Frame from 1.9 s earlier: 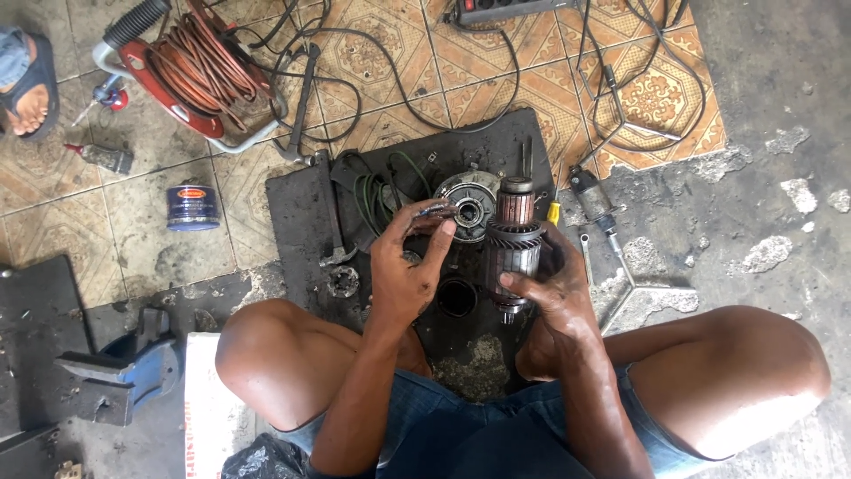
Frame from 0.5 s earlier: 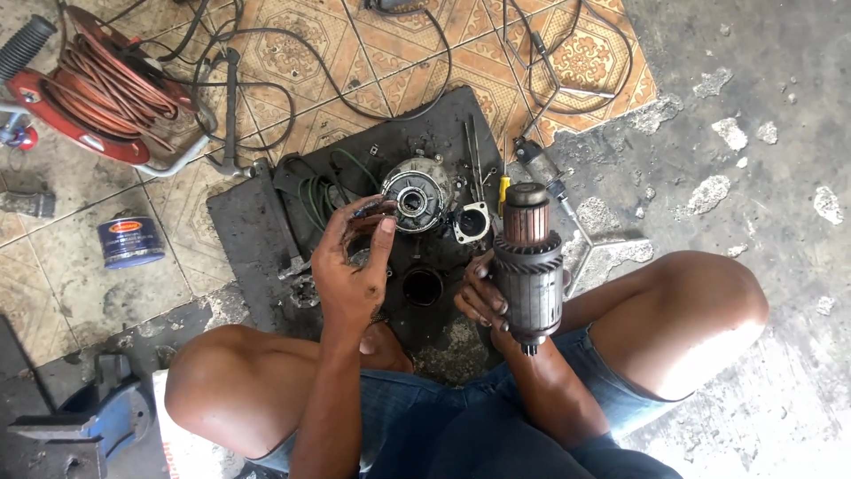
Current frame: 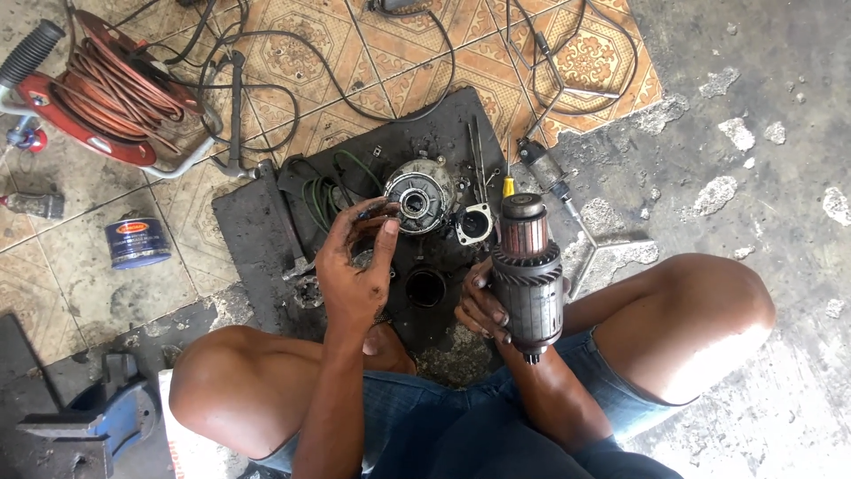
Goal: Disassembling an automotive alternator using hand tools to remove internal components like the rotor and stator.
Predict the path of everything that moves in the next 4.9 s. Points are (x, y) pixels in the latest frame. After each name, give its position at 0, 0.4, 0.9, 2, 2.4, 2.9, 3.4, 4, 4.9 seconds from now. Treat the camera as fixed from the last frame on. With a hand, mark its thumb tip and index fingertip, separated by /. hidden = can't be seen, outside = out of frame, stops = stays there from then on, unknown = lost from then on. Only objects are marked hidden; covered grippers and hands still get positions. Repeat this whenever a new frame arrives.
armature rotor with copper commutator: (527, 277) (501, 256) (434, 249) (416, 267) (418, 272) (404, 291) (429, 286) (415, 298) (474, 244)
right hand: (527, 265)/(482, 257) (522, 298)/(478, 232) (455, 274)/(461, 249) (461, 292)/(456, 274) (469, 291)/(465, 280) (464, 293)/(457, 280) (472, 293)/(459, 267) (456, 290)/(452, 266) (498, 254)/(498, 236)

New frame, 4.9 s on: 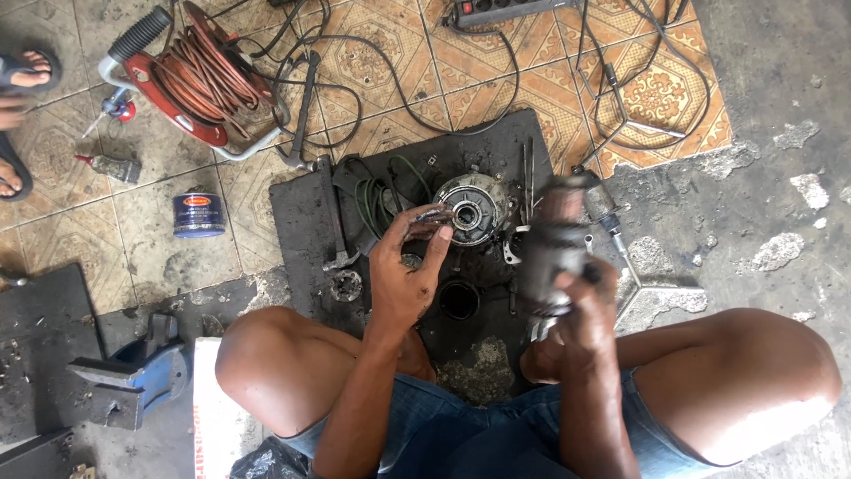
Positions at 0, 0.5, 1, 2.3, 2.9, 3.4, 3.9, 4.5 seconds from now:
armature rotor with copper commutator: (555, 247) (573, 148) (511, 132) (493, 139) stops
round metal end cap: (411, 263) (411, 263) (411, 263) (414, 259) (420, 261) (419, 264) (421, 261) (460, 226)
left hand: (443, 226)/(444, 204) (429, 213)/(426, 191) (401, 206)/(391, 191) (414, 253)/(392, 244) (419, 273)/(415, 240) (414, 263)/(408, 242) (417, 267)/(412, 240) (453, 269)/(448, 191)
right hand: (549, 273)/(549, 256) (583, 150)/(575, 164) (493, 150)/(516, 151) (555, 213)/(560, 211) (559, 216)/(566, 212) (576, 204)/(584, 200) (577, 203)/(585, 199) (466, 242)/(476, 204)

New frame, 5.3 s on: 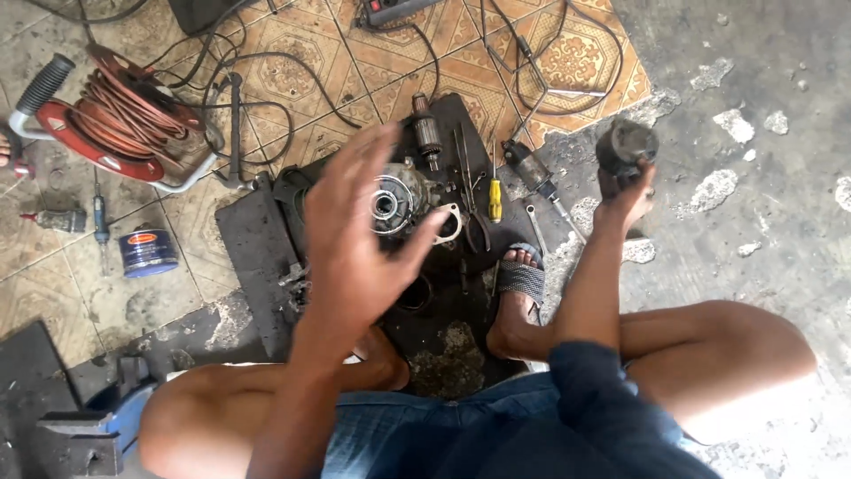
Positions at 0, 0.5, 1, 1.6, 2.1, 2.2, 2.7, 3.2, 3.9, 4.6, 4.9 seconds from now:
round metal end cap: (626, 149) (589, 181) stops
black cylindrical stator housing: (414, 293) (414, 293) (414, 293) (414, 293) (403, 295) (402, 294) (395, 295) (400, 290) (533, 240) (648, 220) (642, 205)
left hand: (447, 210)/(386, 130) (291, 229)/(243, 214) (389, 304)/(373, 268) (387, 293)/(389, 288) (384, 275)/(381, 289) (378, 272)/(375, 290) (360, 265)/(363, 283) (366, 265)/(369, 280) (376, 265)/(377, 278) (372, 254)/(376, 272) (381, 259)/(378, 272)
right hand: (647, 163)/(637, 161) (612, 181)/(624, 187) (464, 260)/(466, 243) (444, 260)/(455, 260) (427, 321)/(425, 264) (423, 318)/(418, 262) (427, 300)/(393, 270) (422, 309)/(404, 259) (522, 249)/(558, 229) (635, 218)/(677, 231) (611, 195)/(672, 202)

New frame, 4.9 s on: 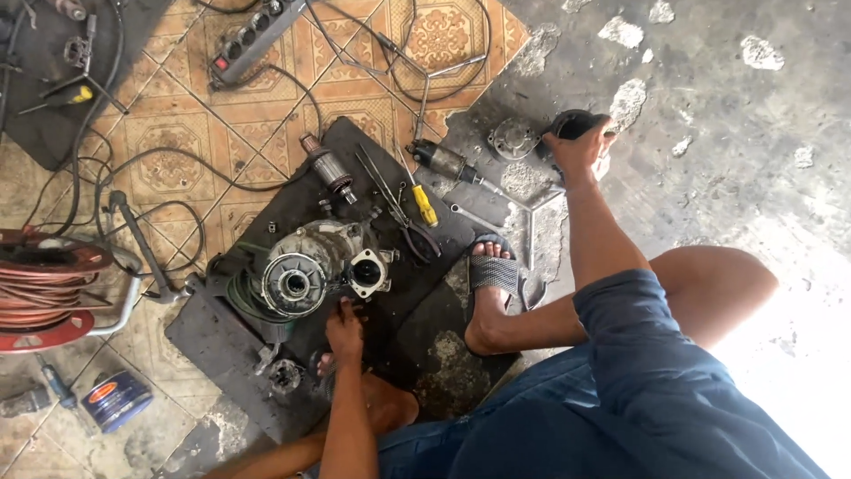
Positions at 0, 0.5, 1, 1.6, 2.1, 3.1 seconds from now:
left hand: (349, 295)/(354, 305) (346, 291)/(351, 302) (348, 291)/(349, 297) (340, 301)/(330, 304) stops
right hand: (546, 132)/(607, 115) (596, 134)/(606, 131) (594, 138)/(600, 135) (599, 130)/(604, 132) (554, 145)/(588, 139) (586, 143)/(591, 144)

